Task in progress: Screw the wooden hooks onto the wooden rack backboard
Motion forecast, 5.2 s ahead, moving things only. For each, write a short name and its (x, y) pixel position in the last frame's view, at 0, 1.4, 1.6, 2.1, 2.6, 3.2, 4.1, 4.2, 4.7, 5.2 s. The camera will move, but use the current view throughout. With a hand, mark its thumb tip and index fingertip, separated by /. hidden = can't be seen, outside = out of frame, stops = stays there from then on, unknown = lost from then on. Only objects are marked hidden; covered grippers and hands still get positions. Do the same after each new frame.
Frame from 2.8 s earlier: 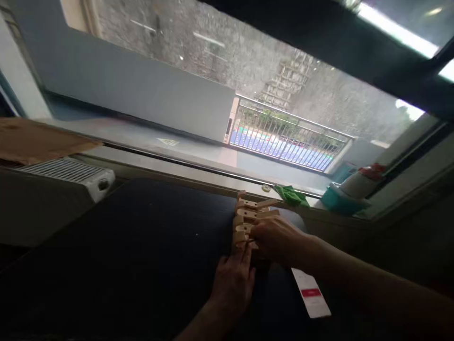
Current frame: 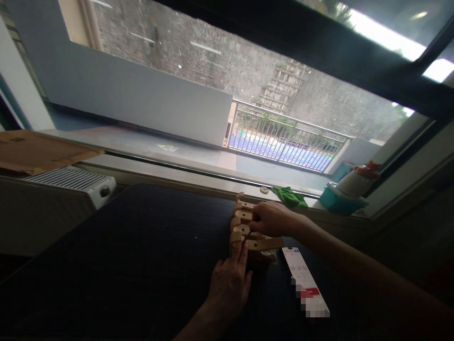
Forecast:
right hand: (251, 225)/(257, 227) (253, 228)/(262, 229) (259, 234)/(256, 229) (250, 223)/(253, 223) (254, 226)/(253, 229) (254, 226)/(255, 229) (252, 221)/(262, 228) (253, 227)/(259, 229) (252, 224)/(257, 230) (249, 230)/(252, 232)

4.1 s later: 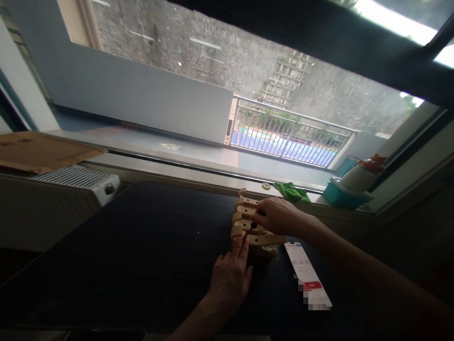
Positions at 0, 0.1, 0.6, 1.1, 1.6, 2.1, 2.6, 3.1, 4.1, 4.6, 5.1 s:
small black-handled screwdriver: (253, 225) (253, 227) (252, 228) (248, 230) (250, 227) (251, 230) (252, 227) (249, 229) (260, 249) (264, 239) (254, 232)
left hand: (247, 267)/(250, 237) (246, 266)/(250, 237) (247, 267)/(250, 237) (246, 267)/(249, 237) (246, 267)/(249, 236) (247, 267)/(250, 237) (248, 267)/(250, 237) (246, 267)/(249, 238) (240, 270)/(249, 251) stops
right hand: (252, 215)/(263, 223) (253, 221)/(260, 223) (252, 219)/(258, 225) (250, 224)/(252, 226) (257, 224)/(255, 228) (251, 223)/(258, 224) (254, 223)/(259, 228) (252, 227)/(253, 230) (270, 255)/(262, 248) (269, 234)/(266, 237) (261, 233)/(257, 236)

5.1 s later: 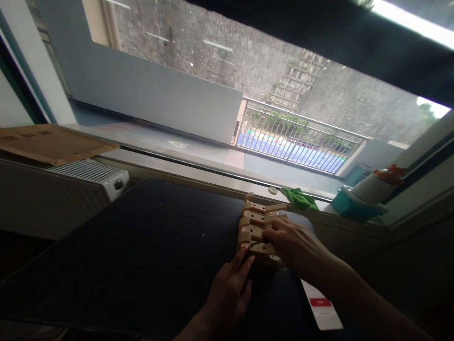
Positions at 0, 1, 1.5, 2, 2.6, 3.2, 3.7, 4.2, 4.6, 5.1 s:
left hand: (245, 280)/(255, 257) (245, 281)/(255, 257) (245, 281)/(256, 257) (246, 250)/(247, 231) stops
right hand: (271, 243)/(266, 244) (260, 236)/(266, 238) (258, 237)/(260, 237) (264, 233)/(263, 236) (267, 235)/(261, 235) (265, 236)/(263, 236) (258, 230)/(267, 233) (258, 233)/(261, 233) (266, 240)/(262, 237) (260, 234)/(266, 232)

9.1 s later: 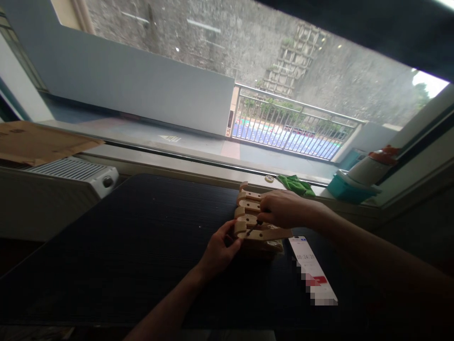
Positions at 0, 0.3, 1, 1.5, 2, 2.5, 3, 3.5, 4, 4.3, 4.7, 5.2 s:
right hand: (258, 218)/(266, 219) (262, 225)/(261, 220) (258, 219)/(258, 215) (258, 213)/(268, 215) (263, 218)/(261, 219) (265, 221)/(263, 223) (258, 220)/(265, 216) (258, 216)/(267, 221) (262, 217)/(261, 222) (252, 209)/(262, 216) (262, 219)/(261, 222) (262, 223)/(261, 222)

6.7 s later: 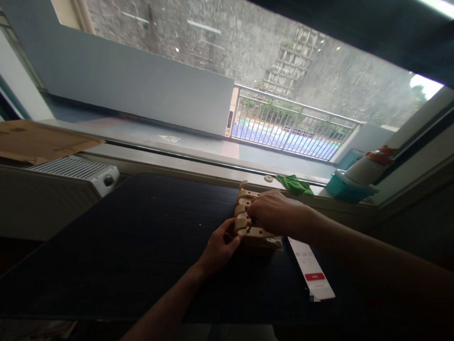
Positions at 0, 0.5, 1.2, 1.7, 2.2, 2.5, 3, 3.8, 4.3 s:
small black-handled screwdriver: (250, 223) (257, 221) (258, 220) (255, 220) (255, 221) (264, 223) (254, 222) stops
right hand: (260, 218)/(259, 222) (261, 221)/(262, 219) (262, 221)/(265, 219) (254, 212)/(262, 214) (262, 214)/(260, 217) (268, 219)/(276, 227) (254, 220)/(260, 220) (254, 217)/(265, 222) (259, 219)/(261, 222)

